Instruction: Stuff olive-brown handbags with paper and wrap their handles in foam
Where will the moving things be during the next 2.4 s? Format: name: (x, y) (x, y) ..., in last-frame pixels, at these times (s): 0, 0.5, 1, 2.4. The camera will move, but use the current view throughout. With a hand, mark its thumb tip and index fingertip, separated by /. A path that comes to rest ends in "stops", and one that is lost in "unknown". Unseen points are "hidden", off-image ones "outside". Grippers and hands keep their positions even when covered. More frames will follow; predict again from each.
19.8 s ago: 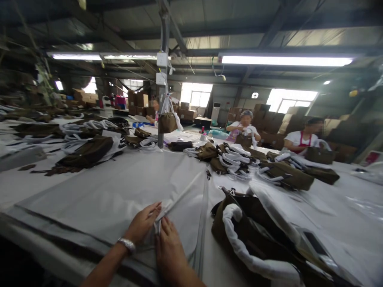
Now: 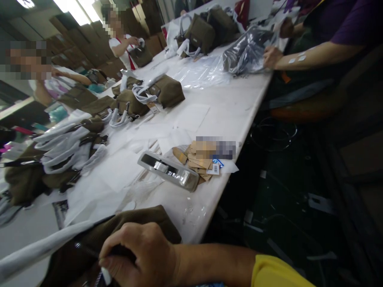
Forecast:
large olive-brown zippered handbag: (99, 251) (96, 282) outside outside
right hand: (95, 269)/(102, 261) (131, 218)/(133, 213) (121, 222)/(127, 208) (100, 225)/(121, 195)

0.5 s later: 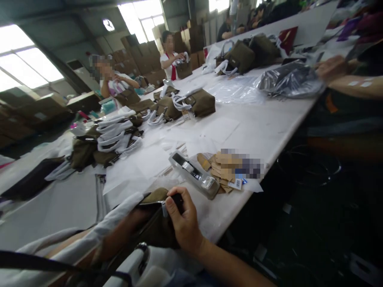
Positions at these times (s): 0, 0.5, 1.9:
large olive-brown zippered handbag: (135, 243) (115, 286) outside
right hand: (168, 201)/(168, 198) (163, 201)/(164, 193) (152, 197)/(163, 180)

